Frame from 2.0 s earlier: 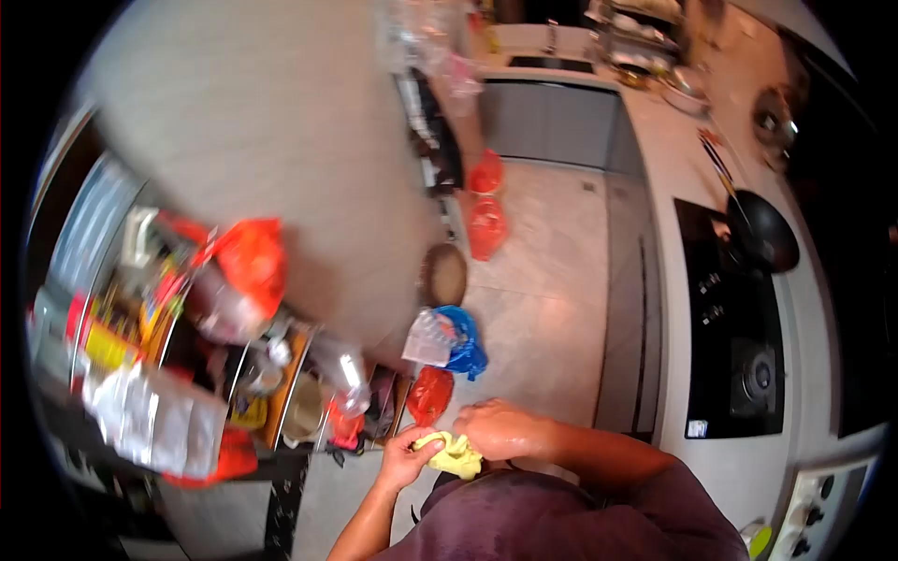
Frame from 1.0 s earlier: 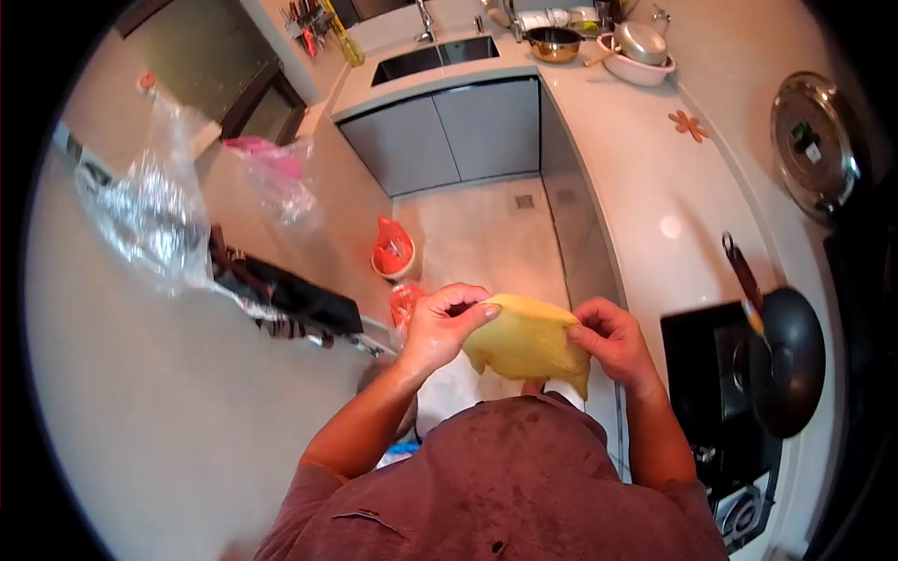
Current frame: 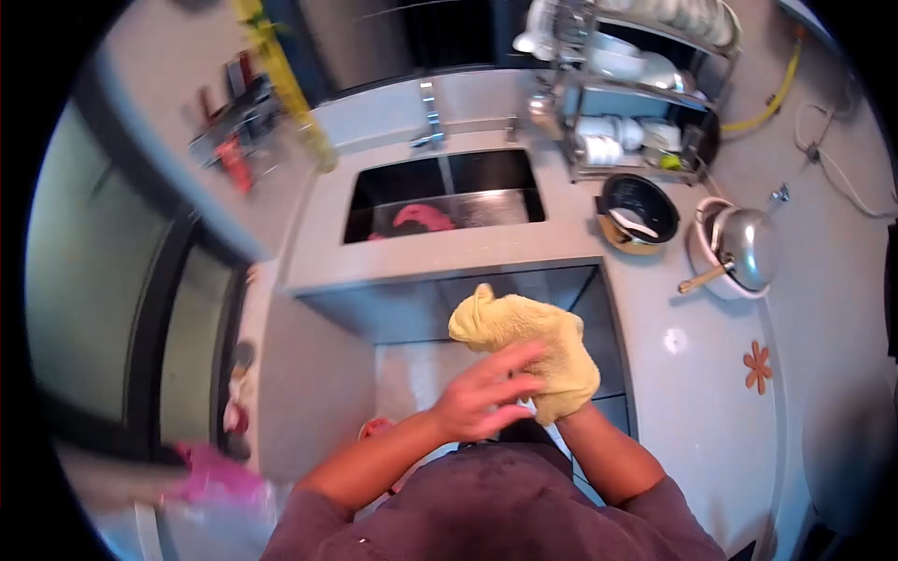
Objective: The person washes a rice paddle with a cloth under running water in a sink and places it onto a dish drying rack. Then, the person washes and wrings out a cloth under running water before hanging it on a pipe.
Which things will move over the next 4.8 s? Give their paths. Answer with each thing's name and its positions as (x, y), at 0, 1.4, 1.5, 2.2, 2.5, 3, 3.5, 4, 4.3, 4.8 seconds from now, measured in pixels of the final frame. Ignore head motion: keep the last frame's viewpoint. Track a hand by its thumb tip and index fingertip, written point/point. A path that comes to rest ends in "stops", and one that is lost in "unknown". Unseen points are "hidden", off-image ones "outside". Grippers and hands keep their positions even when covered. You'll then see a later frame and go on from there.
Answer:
yellow cloth: (536, 344) (699, 243) (702, 246) (694, 246) (630, 176) (454, 171) (435, 179) (437, 172) (438, 181) (432, 170)
white rice paddle: (633, 222) (633, 222) (633, 222) (630, 165) (489, 156) (440, 209) (427, 210) (426, 198) (432, 211) (431, 211)
left hand: (525, 406)/(543, 377) (495, 212)/(494, 202) (516, 190)/(514, 181) (630, 170)/(633, 163) (494, 162)/(491, 155) (445, 194)/(448, 195) (429, 196)/(433, 200) stops
right hand: (518, 354)/(494, 323) (717, 218)/(725, 223) (723, 224)/(729, 229) (690, 230)/(693, 233) (629, 154)/(629, 168) (444, 160)/(441, 167) (431, 166)/(429, 171) (426, 162)/(422, 169) (429, 172)/(430, 178) (417, 169)/(417, 174)

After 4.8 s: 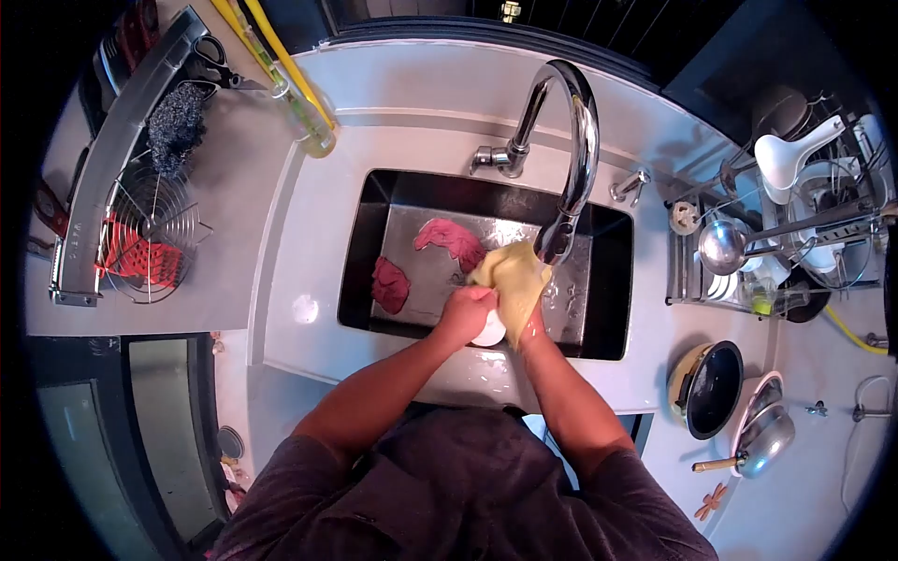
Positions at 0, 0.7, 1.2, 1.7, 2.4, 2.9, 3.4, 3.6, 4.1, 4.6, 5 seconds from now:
yellow cloth: (515, 280) (527, 287) (532, 279) (538, 284) (520, 287) (525, 299) (528, 298) (523, 292) (519, 292) (524, 296) (528, 296)
white rice paddle: (490, 325) (497, 307) (502, 312) (499, 319) (503, 313) (506, 309) (505, 312) (515, 315) stops
left hand: (495, 295)/(500, 304) (498, 285)/(506, 305) (504, 290)/(509, 311) (514, 296)/(515, 316) (510, 327)/(507, 319) (511, 327)/(511, 331) (516, 323)/(516, 329) (520, 337)/(521, 339) (520, 338)/(522, 338) (518, 346)/(518, 348) (516, 348)/(522, 340)
right hand: (489, 265)/(487, 276) (520, 248)/(504, 264) (522, 249)/(513, 259) (527, 259)/(530, 262) (520, 262)/(508, 275) (513, 279)/(508, 288) (517, 277)/(511, 283) (515, 270)/(513, 276) (515, 272)/(511, 276) (516, 269)/(514, 285) (526, 269)/(513, 288)

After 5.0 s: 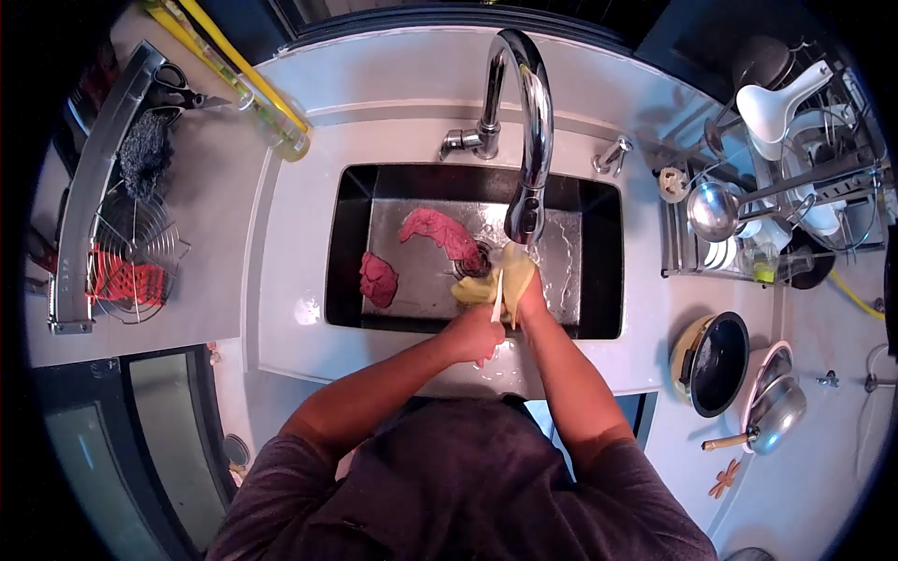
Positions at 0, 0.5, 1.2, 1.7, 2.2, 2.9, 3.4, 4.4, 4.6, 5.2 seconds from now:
yellow cloth: (511, 279) (504, 287) (519, 275) (528, 269) (519, 274) (515, 280) (538, 280) (528, 270) (521, 272) (553, 257)
white rice paddle: (497, 303) (494, 312) (495, 298) (501, 296) (486, 281) (481, 313) (500, 296) (506, 253) (508, 254) (521, 259)
left hand: (501, 334)/(508, 325) (501, 333)/(502, 332) (503, 325)/(512, 312) (500, 331)/(503, 305) (478, 304)/(475, 266) (493, 290)/(502, 301) (499, 272)/(512, 284) (506, 273)/(498, 275) (503, 277)/(497, 277) (493, 286)/(501, 265)
right hand: (506, 251)/(494, 272) (492, 265)/(488, 272) (509, 256)/(502, 261) (517, 242)/(511, 256) (501, 258)/(503, 256) (503, 261)/(501, 259) (521, 255)/(523, 261) (523, 261)/(529, 246) (517, 257)/(524, 244) (555, 224)/(542, 230)

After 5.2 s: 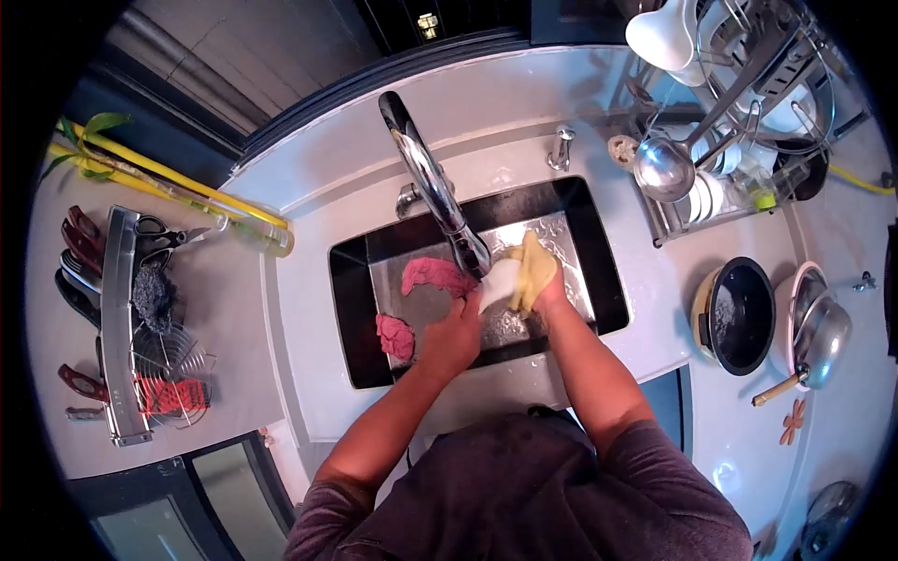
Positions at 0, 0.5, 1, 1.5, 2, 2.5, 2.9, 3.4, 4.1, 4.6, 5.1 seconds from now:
yellow cloth: (532, 271) (510, 287) (514, 283) (474, 299) (528, 280) (552, 333) stops
white rice paddle: (495, 286) (491, 301) (481, 297) (473, 325) (448, 317) (388, 292) (354, 282) outside (725, 41) (707, 24) hidden
left hand: (477, 320)/(479, 298) (492, 315)/(499, 313) (474, 325)/(481, 320) (478, 339)/(486, 329) (454, 358)/(458, 335) (374, 321)/(358, 300) (278, 251)/(277, 225) outside outside outside unknown
right hand: (523, 240)/(514, 249) (524, 253)/(504, 251) (518, 262)/(501, 258) (460, 274)/(478, 279) (510, 258)/(517, 265) (539, 328)/(555, 327) (541, 333)/(554, 332) stops

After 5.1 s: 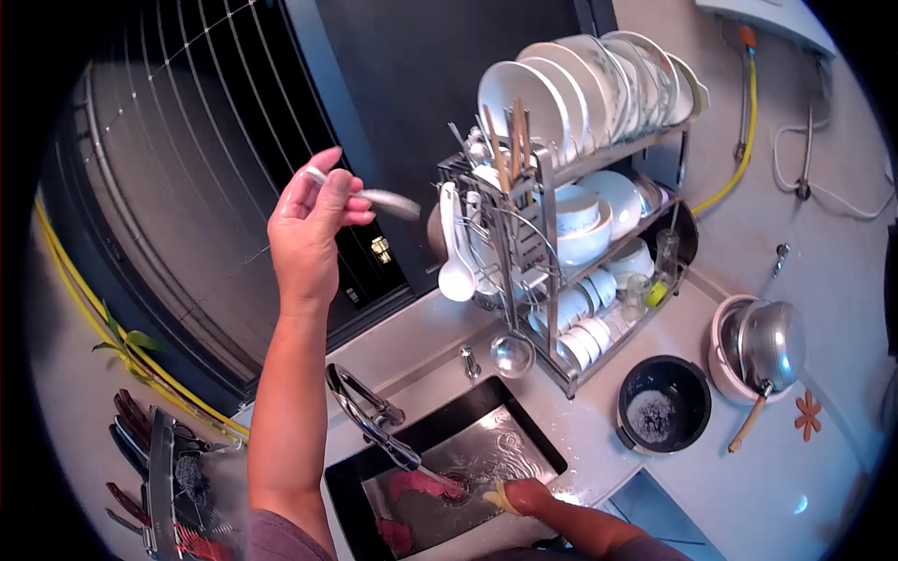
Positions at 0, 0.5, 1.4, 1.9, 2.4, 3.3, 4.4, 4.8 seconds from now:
yellow cloth: (500, 496) (502, 500) (501, 499) (502, 501) (497, 498) (515, 488) (524, 479) (524, 479)
white rice paddle: (376, 198) (337, 139) (422, 109) (429, 132) (450, 155) hidden hidden hidden
pink cloth: (424, 484) (424, 484) (424, 484) (424, 484) (424, 484) (424, 484) (380, 493) (329, 519)
left hand: (338, 174)/(343, 159) (355, 166)/(339, 147) (449, 136)/(452, 138) (462, 163)/(466, 152) (408, 186)/(405, 167) (442, 470)/(439, 462) (376, 499)/(376, 498) (312, 513)/(327, 513)
right hand: (489, 498)/(506, 495) (486, 498)/(504, 496) (489, 498)/(507, 494) (488, 496)/(506, 493) (489, 496)/(507, 494) (492, 482)/(497, 481) (423, 471)/(423, 475) (395, 542)/(393, 537)

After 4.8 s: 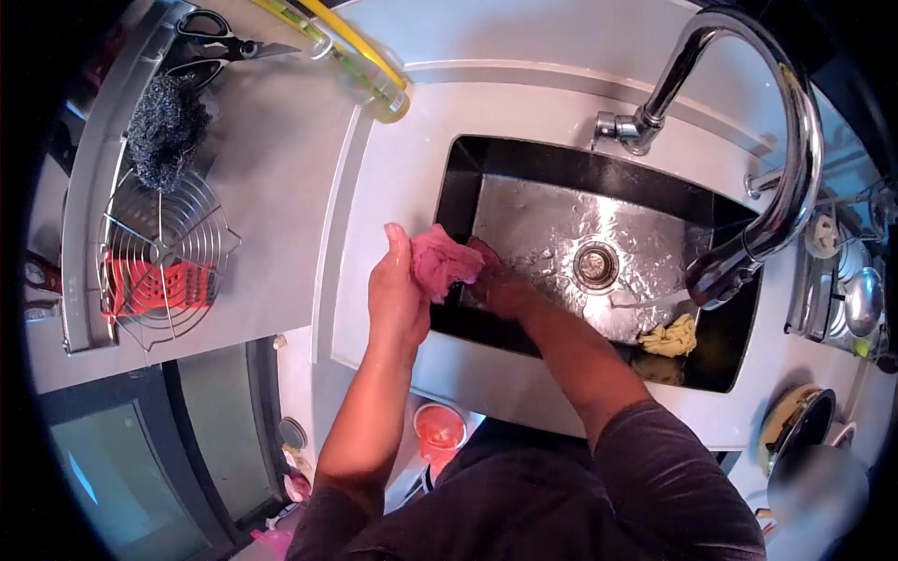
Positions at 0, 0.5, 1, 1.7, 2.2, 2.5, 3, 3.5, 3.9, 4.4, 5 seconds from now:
pink cloth: (442, 261) (531, 319) (632, 247) (621, 268) (594, 275) (631, 248) (630, 249) (603, 260) (598, 270) (543, 232) (555, 232)
pink cloth: (481, 269) (614, 309) (690, 296) (691, 291) (706, 345) (699, 355) (663, 329) (655, 311) (653, 320) (614, 278) (659, 274)
left hand: (410, 231)/(438, 236) (548, 308)/(547, 314) (710, 281)/(697, 273) (703, 297)/(693, 287) (669, 280)/(658, 261) (684, 273)/(682, 266) (695, 285)/(689, 281) (674, 293)/(678, 284) (677, 305)/(686, 292) (616, 243)/(622, 216) (601, 237)/(603, 210)
right hand: (482, 292)/(481, 281) (620, 310)/(619, 301) (725, 297)/(724, 296) (717, 292)/(726, 289) (741, 330)/(735, 329) (725, 348)/(714, 338) (691, 353)/(701, 349) (686, 305)/(689, 295) (676, 341)/(664, 317) (646, 316)/(662, 308) (699, 297)/(698, 277)

